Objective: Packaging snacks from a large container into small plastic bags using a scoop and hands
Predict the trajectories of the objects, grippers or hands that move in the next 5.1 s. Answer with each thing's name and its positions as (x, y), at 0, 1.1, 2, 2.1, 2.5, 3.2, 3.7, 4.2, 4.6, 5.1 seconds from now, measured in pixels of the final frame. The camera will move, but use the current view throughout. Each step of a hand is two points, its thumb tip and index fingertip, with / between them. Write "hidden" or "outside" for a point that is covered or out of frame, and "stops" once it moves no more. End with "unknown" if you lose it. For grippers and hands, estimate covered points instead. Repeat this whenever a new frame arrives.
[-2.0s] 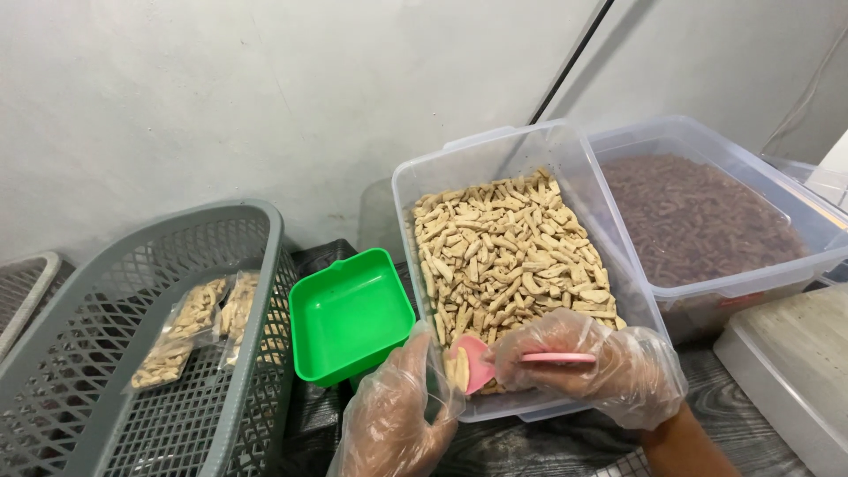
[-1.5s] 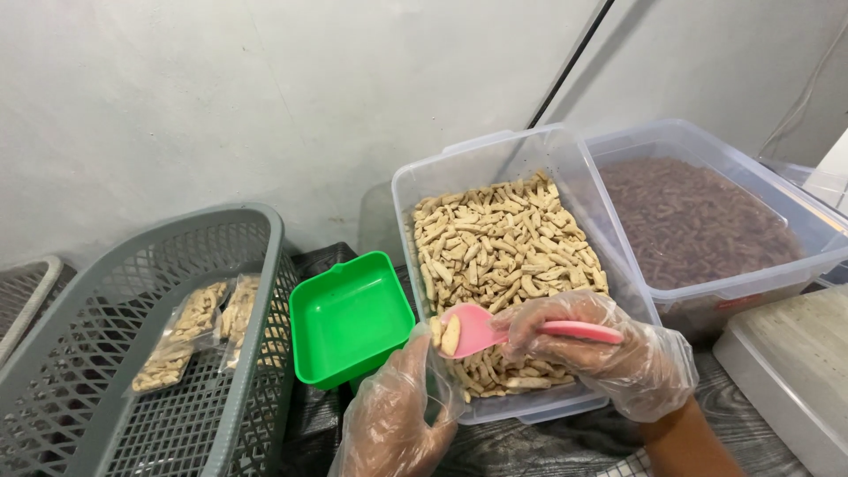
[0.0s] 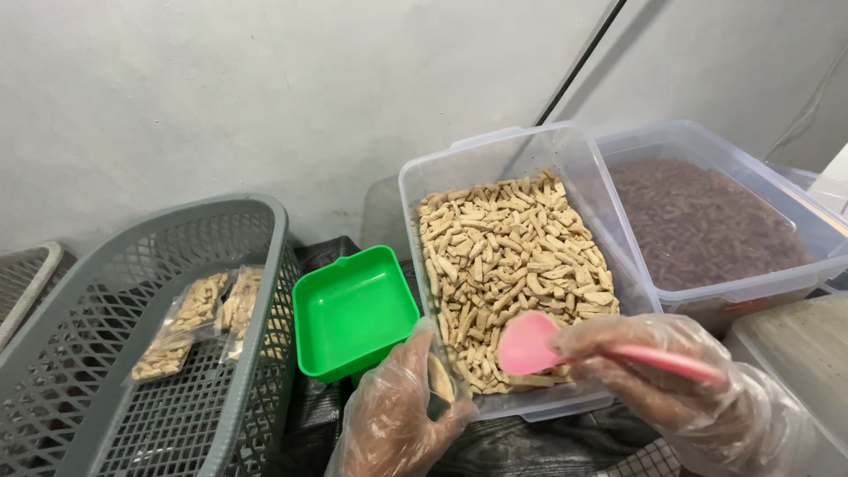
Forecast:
pink plastic scoop: (538, 346) (513, 325) (485, 329) (484, 342) (471, 341) (480, 310) (504, 313) (487, 350) (476, 371) (509, 322)
left hand: (468, 400)/(425, 319) (488, 422)/(424, 324) (485, 422)/(439, 333) (486, 424)/(435, 328) (485, 424)/(436, 335) (482, 419)/(426, 325) (481, 408)/(425, 328) (479, 406)/(419, 326) (476, 400)/(423, 328) (463, 391)/(428, 338)
right hand: (634, 361)/(577, 343) (535, 314)/(528, 305) (517, 347)/(507, 338) (517, 361)/(507, 354) (491, 360)/(491, 360) (528, 321)/(528, 312) (567, 340)/(571, 331) (564, 434)/(545, 413) outside/(543, 462) (559, 445)/(530, 397)

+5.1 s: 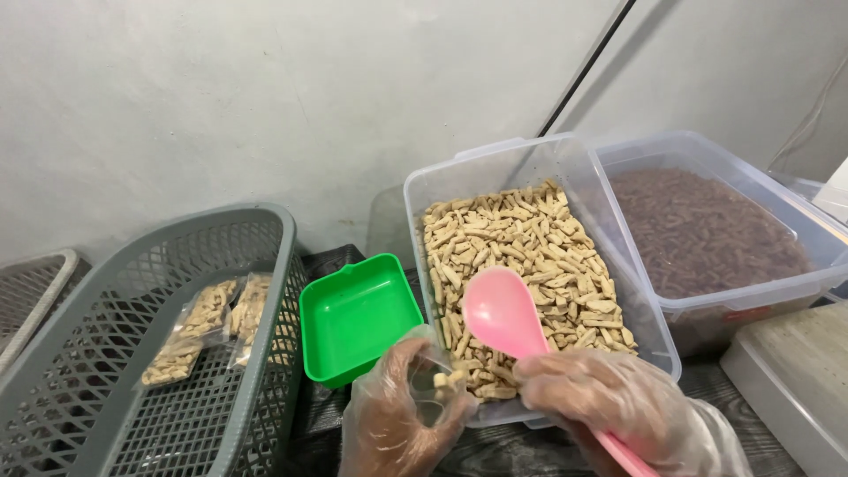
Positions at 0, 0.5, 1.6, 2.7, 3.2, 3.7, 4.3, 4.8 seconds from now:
pink plastic scoop: (511, 323) (485, 320) (495, 362) (468, 322) (470, 298) (493, 305) (502, 334) (491, 377)
small clear plastic snack bag: (436, 388) (460, 381) (439, 383) stops
left hand: (467, 392)/(433, 341) (502, 406)/(435, 328) (468, 399)/(416, 332) (461, 385)/(419, 333) (462, 389)/(415, 329) (462, 382)/(417, 333) (469, 384)/(425, 338) (464, 389)/(418, 335)
right hand: (561, 443)/(532, 397) (473, 393)/(517, 405) (503, 340)/(491, 326) (497, 349)/(485, 345) (502, 332)/(501, 319) (547, 345)/(546, 339) (553, 392)/(549, 386) (508, 363)/(495, 343)

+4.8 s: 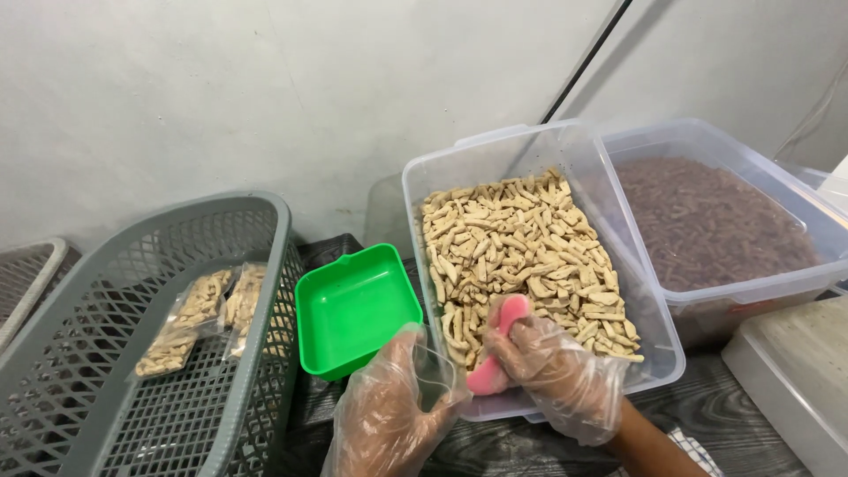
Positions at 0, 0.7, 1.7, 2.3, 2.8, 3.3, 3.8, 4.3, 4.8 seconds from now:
pink plastic scoop: (492, 371) (496, 313) (498, 342) (481, 359) (560, 363) (527, 342) (512, 319) (485, 326) (506, 317)
small clear plastic snack bag: (436, 375) (437, 378) (438, 378) (437, 380) (385, 399) (425, 381) (436, 378) stops
left hand: (465, 384)/(417, 329) (470, 386)/(425, 336) (468, 391)/(426, 336) (471, 387)/(425, 329) (402, 418)/(394, 336) (456, 393)/(423, 327) (461, 379)/(434, 345) (463, 379)/(439, 346) (463, 385)/(427, 330)
right hand: (509, 357)/(496, 336) (518, 324)/(519, 323) (563, 386)/(552, 381) (582, 465)/(534, 424) (556, 334)/(551, 315) (543, 325)/(536, 311) (538, 317)/(538, 313) (518, 342)/(519, 349) (557, 368)/(551, 355)

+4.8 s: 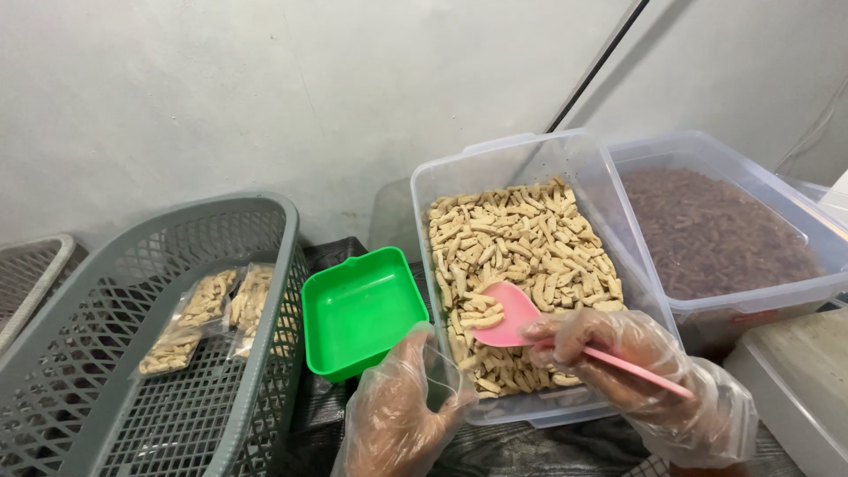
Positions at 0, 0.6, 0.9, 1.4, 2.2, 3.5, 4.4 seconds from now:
pink plastic scoop: (514, 319) (503, 346) (501, 349) (491, 360) (509, 381) (492, 311) (494, 350)
left hand: (470, 386)/(434, 331) (471, 385)/(441, 342) (469, 386)/(444, 346) (472, 383)/(439, 340) (467, 384)/(441, 338) (467, 382)/(442, 349) (472, 391)/(439, 340)
right hand: (564, 371)/(558, 358) (568, 402)/(559, 404) (573, 417)/(564, 414) (575, 452)/(545, 436) (522, 366)/(517, 352) (517, 328)/(514, 321) (569, 416)/(549, 407)

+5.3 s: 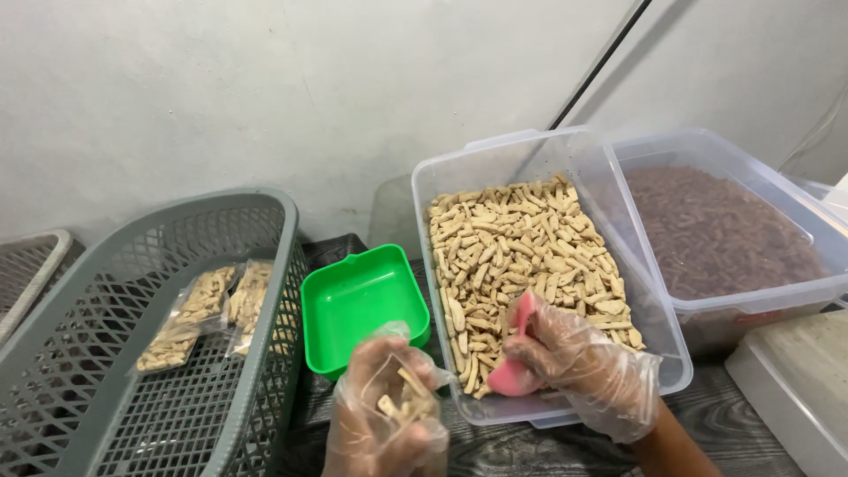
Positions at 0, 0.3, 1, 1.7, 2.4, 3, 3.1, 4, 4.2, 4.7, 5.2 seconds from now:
pink plastic scoop: (514, 371) (520, 339) (508, 348) (506, 329) (485, 357) (509, 362) (504, 384) (498, 337) (495, 344) (511, 341) (517, 317)
small clear plastic snack bag: (401, 400) (442, 380) stops
left hand: (436, 435)/(413, 350) (476, 383)/(450, 343) (476, 390)/(437, 333) (469, 388)/(440, 344) (473, 388)/(436, 332) (466, 385)/(431, 333) (466, 385)/(432, 332) (468, 369)/(444, 356) (467, 373)/(442, 363) (468, 374)/(441, 350) (468, 370)/(436, 341)
right hand: (528, 360)/(523, 333) (562, 329)/(542, 311) (513, 369)/(521, 369) (537, 382)/(513, 362) (511, 408)/(494, 400) (541, 360)/(525, 353) (508, 372)/(512, 364) (530, 348)/(524, 352) (519, 381)/(517, 381) (536, 389)/(533, 389) (552, 355)/(550, 354)

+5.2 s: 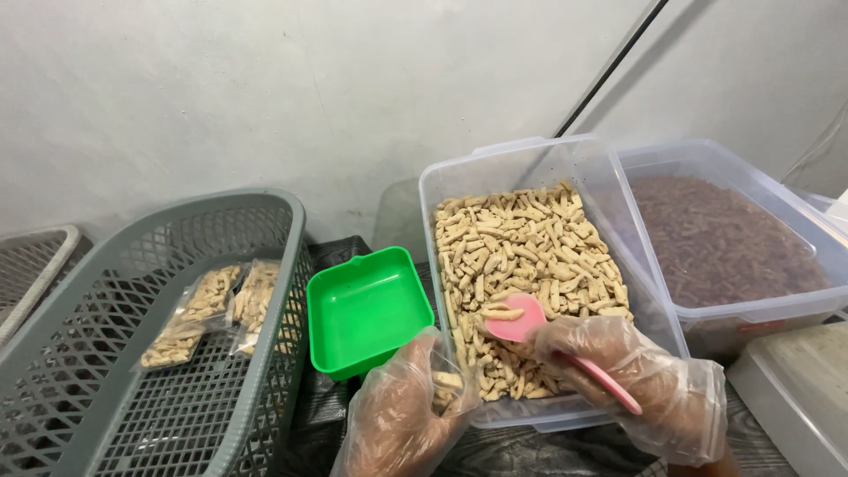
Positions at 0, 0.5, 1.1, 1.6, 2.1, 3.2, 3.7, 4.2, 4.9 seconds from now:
pink plastic scoop: (522, 322) (509, 337) (526, 353) (521, 355) (509, 368) (488, 331) (510, 339) (488, 364) (519, 358)
small clear plastic snack bag: (448, 383) (448, 384) (429, 383) (440, 384) (450, 385) (445, 384) (449, 384) (451, 386) (423, 383)
left hand: (474, 373)/(443, 343) (474, 379)/(443, 343) (464, 396)/(437, 342) (471, 396)/(441, 332) (479, 398)/(449, 344) (473, 385)/(444, 345) (476, 394)/(444, 340) (479, 392)/(445, 333) (462, 400)/(431, 332)
right hand: (557, 360)/(555, 360) (548, 406)/(532, 389) (550, 369)/(540, 350) (537, 353)/(536, 335) (525, 365)/(544, 393) (526, 350)/(541, 372) (562, 397)/(553, 386) (534, 382)/(514, 400) (542, 373)/(531, 362)

